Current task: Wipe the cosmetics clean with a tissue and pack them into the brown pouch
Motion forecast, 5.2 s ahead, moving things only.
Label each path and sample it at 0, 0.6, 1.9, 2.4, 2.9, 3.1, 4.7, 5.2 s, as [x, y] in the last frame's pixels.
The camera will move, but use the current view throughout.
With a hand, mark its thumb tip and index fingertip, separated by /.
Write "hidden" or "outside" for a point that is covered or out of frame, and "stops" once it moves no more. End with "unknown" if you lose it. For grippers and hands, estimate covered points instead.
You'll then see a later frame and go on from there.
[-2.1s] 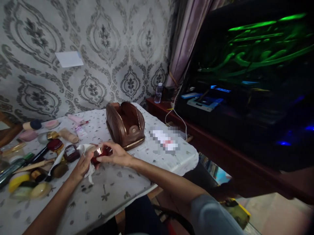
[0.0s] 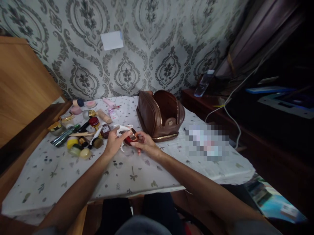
red cosmetic jar: [131, 137] [130, 134] [139, 139] [135, 140] [133, 131] [135, 130] hidden hidden
white tissue: [122, 133] [121, 130] [133, 144] [131, 135] [123, 140] [123, 140] [136, 141] [156, 110]
left hand: [130, 130]/[130, 130] [131, 132]/[131, 129] [136, 144]/[140, 140] [136, 140]/[136, 128] [135, 136]/[133, 134] [134, 136]/[134, 135] [139, 135]/[135, 141] [151, 112]/[159, 107]
right hand: [130, 143]/[135, 138] [131, 141]/[132, 136] [140, 126]/[133, 140] [135, 134]/[133, 137] [136, 136]/[134, 128] [135, 137]/[136, 125] [158, 100]/[157, 98] unknown

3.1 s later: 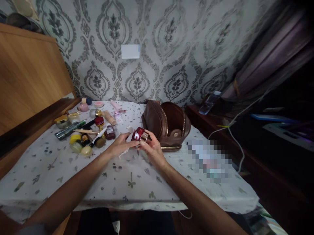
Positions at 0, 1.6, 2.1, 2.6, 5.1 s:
white tissue: [127, 144] [139, 146] [163, 119] [158, 120] hidden
frosted jar with gold lid: [95, 113] [95, 113] [95, 113] [95, 113] [128, 136]
left hand: [139, 142]/[138, 140] [143, 142]/[138, 146] [158, 121]/[166, 117] [156, 123]/[163, 117] unknown
right hand: [140, 142]/[142, 131] [165, 110]/[164, 109] unknown

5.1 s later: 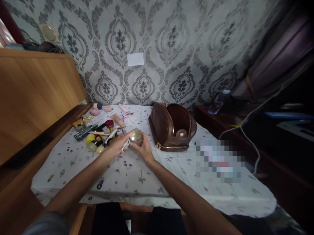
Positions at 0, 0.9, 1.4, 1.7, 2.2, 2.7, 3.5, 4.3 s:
white tissue: hidden [133, 139] [131, 144] [129, 142] [128, 141] [131, 137] [122, 143] [122, 145]
frosted jar with gold lid: [136, 137] [138, 142] [134, 148] [135, 144] [137, 141] [137, 138] [132, 141] [129, 144]
right hand: [129, 142]/[136, 132] [130, 145]/[133, 142] [128, 152]/[130, 143] [129, 148]/[134, 139] [131, 144]/[136, 139] [136, 138]/[133, 137] [132, 146]/[134, 138] [127, 152]/[131, 140]

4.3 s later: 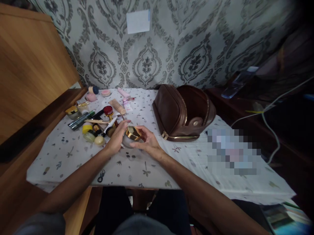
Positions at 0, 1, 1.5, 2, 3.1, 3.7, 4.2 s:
white tissue: [123, 136] [121, 136] hidden hidden [121, 129] [126, 125] [125, 127]
frosted jar with gold lid: [132, 136] [129, 141] [130, 134] [138, 128] [134, 135] [136, 130] [139, 126]
left hand: [127, 122]/[131, 122] [130, 128]/[130, 132] unknown
right hand: [129, 145]/[133, 129] [128, 150]/[126, 131] [132, 140]/[133, 125] [135, 134]/[142, 121] [130, 142]/[133, 128] [139, 129]/[139, 128] [144, 123]/[143, 127]

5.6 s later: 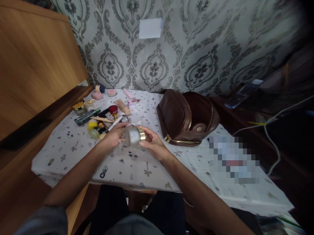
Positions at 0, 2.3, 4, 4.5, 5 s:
white tissue: [122, 138] hidden [85, 88] hidden hidden
frosted jar with gold lid: [79, 108] [79, 108] [79, 108] [81, 108] [100, 105]
left hand: [136, 126]/[136, 127] [173, 124]/[189, 115] [90, 83]/[87, 86] [89, 105]/[83, 107] [103, 102]/[101, 103]
right hand: [139, 143]/[138, 128] [184, 108]/[184, 106] [145, 123]/[149, 134] [143, 123]/[147, 134] [138, 131]/[139, 131]

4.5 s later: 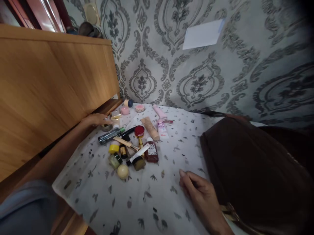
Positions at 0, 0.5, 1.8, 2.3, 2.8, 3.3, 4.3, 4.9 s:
white tissue: hidden hidden [158, 167] [172, 184] [168, 191] [176, 195] [162, 184] [169, 189]
frosted jar with gold lid: [105, 125] [122, 131] [168, 190] [184, 185] [172, 194] [182, 190] [174, 193] [173, 198]
left hand: [113, 123]/[108, 123] [127, 129]/[124, 127] [162, 164]/[166, 165] [169, 188]/[181, 173] [168, 186]/[174, 185] [171, 195]/[181, 195] [176, 205]/[175, 174] [179, 211]/[183, 189]
right hand: [178, 171]/[184, 190] [170, 184]/[171, 181] [161, 206]/[168, 175] [170, 192]/[181, 166] [163, 202]/[165, 178] [170, 198]/[176, 173] [187, 189]/[172, 174] [181, 189]/[172, 181]

